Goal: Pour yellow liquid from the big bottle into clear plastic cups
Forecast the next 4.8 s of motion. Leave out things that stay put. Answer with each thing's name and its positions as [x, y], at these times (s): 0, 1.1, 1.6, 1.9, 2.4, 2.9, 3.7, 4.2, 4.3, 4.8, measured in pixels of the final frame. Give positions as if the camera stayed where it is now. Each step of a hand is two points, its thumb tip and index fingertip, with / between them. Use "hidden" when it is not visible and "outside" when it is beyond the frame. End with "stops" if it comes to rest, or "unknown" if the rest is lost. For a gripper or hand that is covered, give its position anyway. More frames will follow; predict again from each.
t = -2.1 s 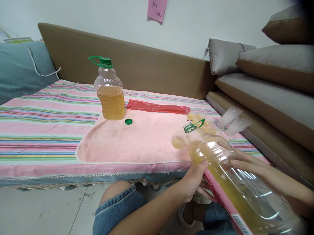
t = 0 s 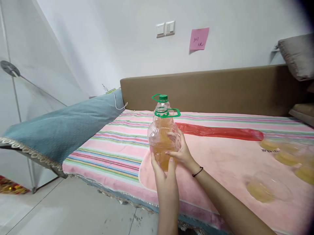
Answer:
clear plastic cup: [267, 187] [267, 187] [267, 187] [267, 182] [271, 166] [259, 134] [256, 132] stops
left hand: [169, 156]/[153, 149] [227, 173]/[237, 173] [267, 191]/[247, 165] [277, 192]/[249, 163] [278, 165]/[251, 147] [268, 138]/[249, 125] [262, 136]/[247, 124] stops
right hand: [165, 153]/[176, 127] outside [302, 203]/[285, 191] [297, 199]/[279, 184] [311, 195]/[290, 182] [301, 202]/[286, 188] [299, 201]/[283, 187] stops

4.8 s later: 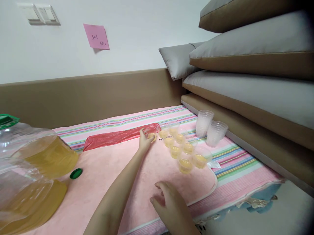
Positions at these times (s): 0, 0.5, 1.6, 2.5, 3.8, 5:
clear plastic cup: hidden hidden [215, 128] [216, 127] [219, 106] [139, 193]
left hand: [155, 136]/[146, 128] [150, 133]/[142, 126] [220, 130]/[215, 121] [227, 127]/[214, 116] [233, 103]/[208, 94] [134, 207]/[123, 181]
right hand: [156, 198]/[154, 187] [157, 199]/[155, 186] [241, 146]/[241, 144] [244, 145]/[241, 144] [238, 147]/[238, 145] [147, 196]/[146, 185]

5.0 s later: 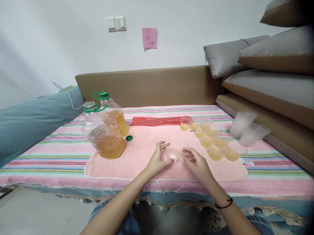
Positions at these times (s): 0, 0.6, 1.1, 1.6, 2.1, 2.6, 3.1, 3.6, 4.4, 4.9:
big uncapped plastic bottle with green handle: [104, 133] [104, 133] [104, 133] [102, 137] [119, 141] [185, 195] [221, 217] [234, 231] [233, 221] [229, 221]
left hand: [173, 161]/[166, 143] [128, 138]/[136, 143] [82, 146]/[84, 143] [79, 144]/[92, 138] [94, 141]/[109, 132] [160, 201]/[170, 157] [205, 229]/[204, 183] [206, 216]/[217, 192] [201, 200]/[214, 194] [198, 197]/[217, 196]
right hand: [184, 157]/[182, 151] [185, 158]/[183, 149] [108, 150]/[117, 129] [97, 147]/[116, 121] [111, 152]/[142, 118] [185, 202]/[203, 145] [224, 220]/[230, 166] [228, 214]/[231, 167] [215, 197]/[216, 160] [212, 195]/[209, 159]

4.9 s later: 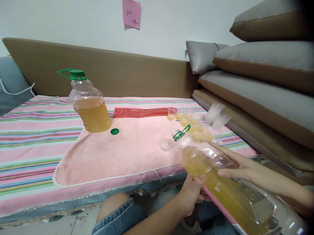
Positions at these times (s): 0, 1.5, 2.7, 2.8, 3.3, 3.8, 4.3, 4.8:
big uncapped plastic bottle with green handle: [231, 185] [230, 184] [229, 182] [229, 182] [228, 181] stops
left hand: [204, 174]/[210, 170] [200, 171]/[207, 167] [199, 170]/[207, 168] [199, 170]/[206, 167] [199, 170]/[205, 165] stops
right hand: [216, 168]/[206, 141] [212, 164]/[202, 142] unknown

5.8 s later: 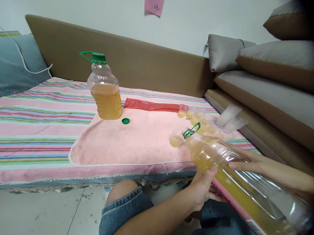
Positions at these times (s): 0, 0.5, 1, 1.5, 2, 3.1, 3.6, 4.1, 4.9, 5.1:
big uncapped plastic bottle with green handle: [243, 181] [243, 181] [243, 181] [233, 177] [199, 161] [99, 113] [102, 114] [98, 110] stops
left hand: [213, 166]/[216, 165] [213, 166]/[216, 165] [213, 165]/[215, 163] [215, 159]/[209, 152] [190, 167]/[182, 137] [113, 138]/[101, 138] [118, 138]/[107, 136] [114, 135]/[127, 129] [170, 141]/[165, 131] [180, 146]/[170, 130]
right hand: [225, 161]/[210, 142] [225, 161]/[210, 141] [224, 161]/[211, 140] [224, 158]/[216, 129] [201, 168]/[214, 126] [93, 124]/[115, 97] [97, 126]/[117, 99] [130, 125]/[145, 97] [191, 137]/[190, 130] [191, 140]/[188, 136]

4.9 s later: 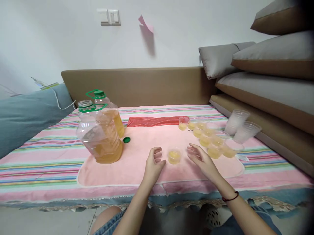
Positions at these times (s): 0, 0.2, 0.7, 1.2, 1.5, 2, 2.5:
clear plastic cup: [174, 156] [174, 156] [175, 154] [185, 137] [186, 129] stops
left hand: [166, 160]/[161, 149] [177, 165]/[166, 147] [180, 157]/[167, 143] [191, 138]/[179, 126] [192, 131]/[183, 121] stops
right hand: [188, 154]/[189, 145] [189, 157]/[186, 152] [187, 160]/[183, 156] [195, 158]/[192, 154] [193, 159]/[190, 154] stops

